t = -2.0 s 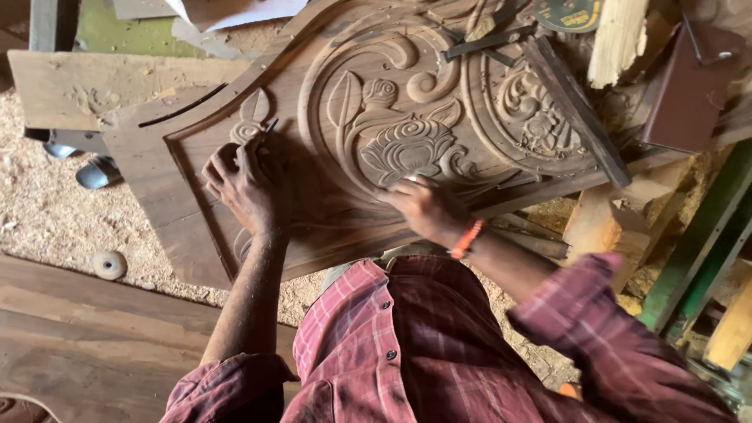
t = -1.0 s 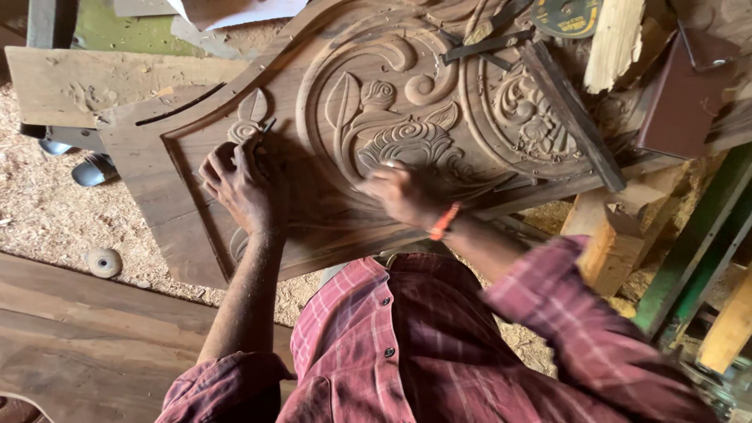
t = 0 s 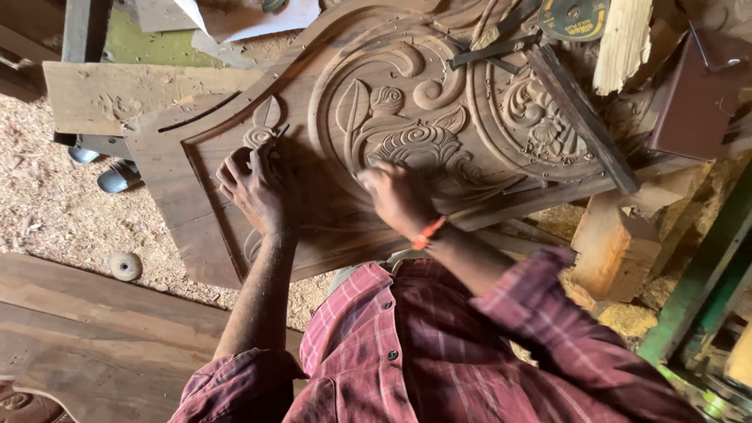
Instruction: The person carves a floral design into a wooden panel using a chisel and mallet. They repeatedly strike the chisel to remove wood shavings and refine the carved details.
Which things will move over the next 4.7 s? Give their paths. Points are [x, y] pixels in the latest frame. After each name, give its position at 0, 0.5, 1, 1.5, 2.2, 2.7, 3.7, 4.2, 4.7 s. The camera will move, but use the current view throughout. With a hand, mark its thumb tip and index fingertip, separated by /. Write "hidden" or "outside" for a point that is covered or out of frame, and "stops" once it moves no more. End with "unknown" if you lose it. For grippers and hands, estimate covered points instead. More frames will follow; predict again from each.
thin metal chisel: [274, 141] [273, 143] [270, 139] [268, 138] [269, 145] [267, 136] [286, 184] [318, 161] [319, 159]
dark wooden mallet stick: [586, 120] [586, 120] [586, 120] [586, 120] [586, 120] [586, 120] [570, 117] [456, 120] [347, 135]
small reddish sandpaper piece: hidden hidden hidden [384, 198] [366, 155] [394, 146] [451, 126] stops
left hand: [280, 157]/[263, 147] [278, 161]/[260, 146] [278, 158]/[258, 147] [275, 156]/[259, 145] [273, 158]/[257, 146] [265, 161]/[250, 147] [297, 191]/[284, 178] [321, 163]/[309, 157] [322, 162]/[306, 153]
right hand: [369, 176]/[364, 177] [369, 182]/[363, 182] [373, 186]/[368, 184] [389, 202]/[388, 199] [368, 163]/[368, 161] [440, 143]/[432, 135] [563, 158]/[580, 155] [475, 177]/[483, 149] [399, 179]/[384, 125]

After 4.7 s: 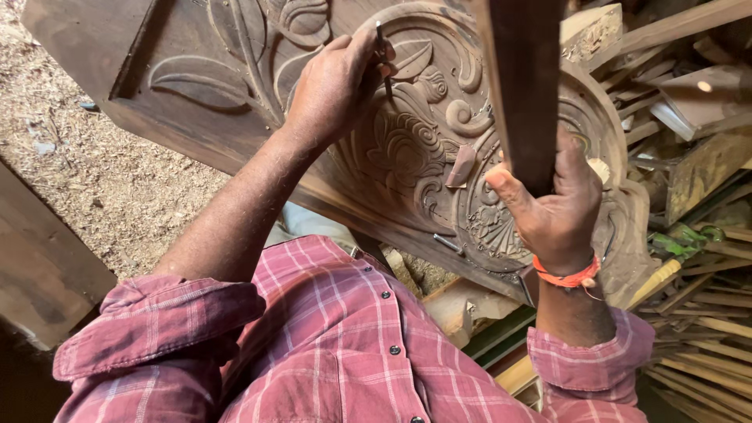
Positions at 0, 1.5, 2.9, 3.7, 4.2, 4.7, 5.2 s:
thin metal chisel: [385, 66] [400, 100] [400, 96] [402, 100] [398, 96] [394, 100] [401, 100]
dark wooden mallet stick: [528, 100] [486, 194] [479, 167] [479, 164] [479, 153] [477, 176] [475, 177]
left hand: [382, 72]/[382, 45] [431, 142]/[438, 115] [414, 152]/[434, 122] [412, 157]/[423, 131] [411, 152]/[425, 128] [409, 152]/[426, 121] [401, 161]/[422, 133]
right hand: [489, 172]/[532, 123] [500, 156]/[504, 140] [489, 134]/[489, 130] [486, 145]/[490, 131] [483, 145]/[493, 132] [479, 156]/[484, 150] [476, 155]/[486, 144]

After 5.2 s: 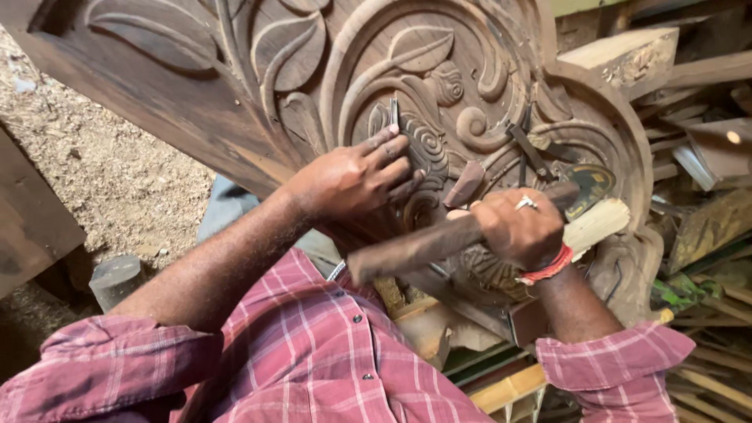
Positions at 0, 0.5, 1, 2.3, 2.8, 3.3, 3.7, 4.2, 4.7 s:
thin metal chisel: [395, 130] [391, 132] [387, 130] [383, 127] outside outside [469, 24] [478, 44] [335, 133]
dark wooden mallet stick: [461, 233] [451, 225] [443, 225] [422, 230] [477, 226] [464, 223] [464, 221] [493, 214] [456, 210]
left hand: [384, 198]/[412, 171] [383, 198]/[408, 169] [367, 194]/[384, 184] [357, 176]/[373, 174] outside outside [453, 36]/[478, 19] [453, 44]/[465, 37] [346, 137]/[338, 145]
right hand: [466, 206]/[479, 199] [468, 204]/[477, 196] [464, 206]/[469, 200] [453, 228]/[449, 208] [441, 241]/[453, 243] [436, 242]/[449, 227] [444, 243]/[448, 224] [459, 245]/[469, 240] [428, 242]/[453, 225]

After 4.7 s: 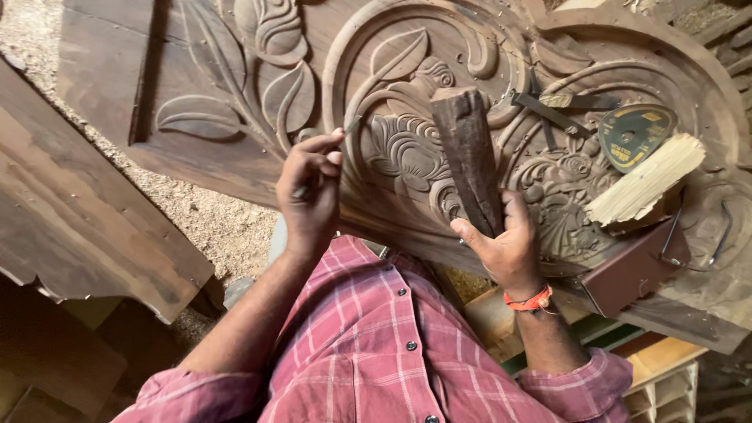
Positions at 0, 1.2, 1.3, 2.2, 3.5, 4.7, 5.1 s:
thin metal chisel: [327, 155] [371, 181] [369, 178] [370, 175] stops
dark wooden mallet stick: [476, 182] [394, 293] [389, 286] [379, 280] [407, 240] [395, 244] [386, 260]
left hand: [338, 155]/[332, 164] [365, 186]/[395, 174] [364, 184]/[394, 172] [367, 182]/[395, 169] [359, 183]/[392, 172] [356, 184]/[391, 176] [352, 184]/[387, 178]
right hand: [456, 221]/[479, 197] [391, 303]/[420, 276] [392, 299]/[418, 269] [390, 291]/[411, 250] [414, 229]/[431, 222] [403, 232]/[424, 226] [396, 239]/[415, 235]

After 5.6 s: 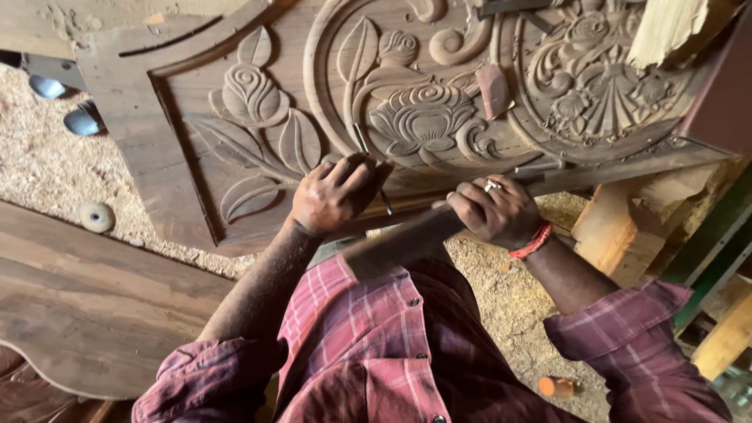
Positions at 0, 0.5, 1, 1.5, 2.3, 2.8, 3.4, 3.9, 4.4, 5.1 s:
dark wooden mallet stick: [437, 224] [432, 217] [432, 213] [436, 237] [429, 237] [434, 222] [433, 228] [430, 224] [425, 214] [417, 247]
left hand: [371, 182]/[388, 156] [368, 183]/[389, 161] [367, 183]/[389, 158] [363, 182]/[386, 160] [363, 181]/[384, 159] [362, 180]/[376, 152] [362, 181]/[374, 155] [359, 178]/[374, 154] [359, 177]/[383, 157] [351, 180]/[381, 160]
right hand: [439, 202]/[454, 188] [448, 196]/[453, 184] [448, 195]/[456, 184] [435, 219]/[451, 204] [431, 216]/[447, 202] [451, 191]/[455, 181] [447, 200]/[454, 190] [447, 194]/[453, 185] [445, 194]/[453, 183] [421, 224]/[440, 211]

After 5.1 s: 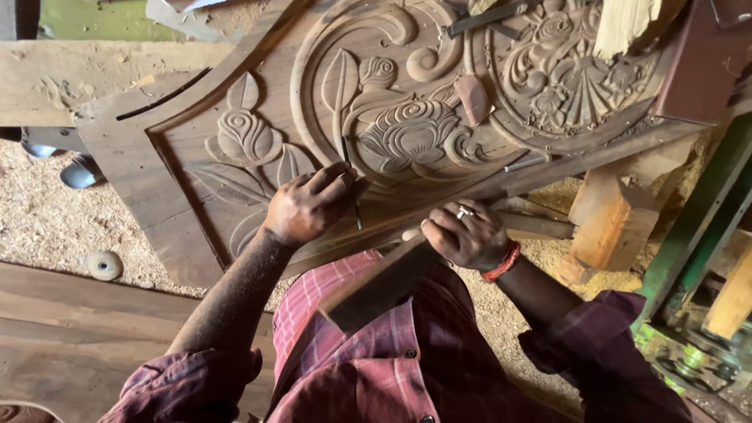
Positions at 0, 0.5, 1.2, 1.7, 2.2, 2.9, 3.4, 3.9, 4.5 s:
thin metal chisel: [353, 182] [352, 181] [348, 182] [345, 177] [341, 178] [326, 70] [339, 89] [348, 99] [360, 103]
dark wooden mallet stick: [411, 261] [402, 246] [400, 238] [395, 255] [393, 256] [490, 130] [460, 108] [426, 68] [419, 86]
left hand: [340, 204]/[365, 181] [333, 198]/[364, 178] [328, 197]/[361, 176] [321, 203]/[344, 175] [324, 195]/[350, 171] [331, 70]/[330, 61] [347, 94]/[357, 71] [347, 107]/[355, 91] [354, 109]/[365, 97]
right hand: [412, 238]/[429, 223] [420, 222]/[425, 212] [422, 227]/[425, 213] [398, 239]/[411, 223] [400, 237]/[406, 221] [462, 175]/[473, 174] [446, 162]/[458, 151] [425, 121]/[447, 61] [423, 137]/[438, 107]

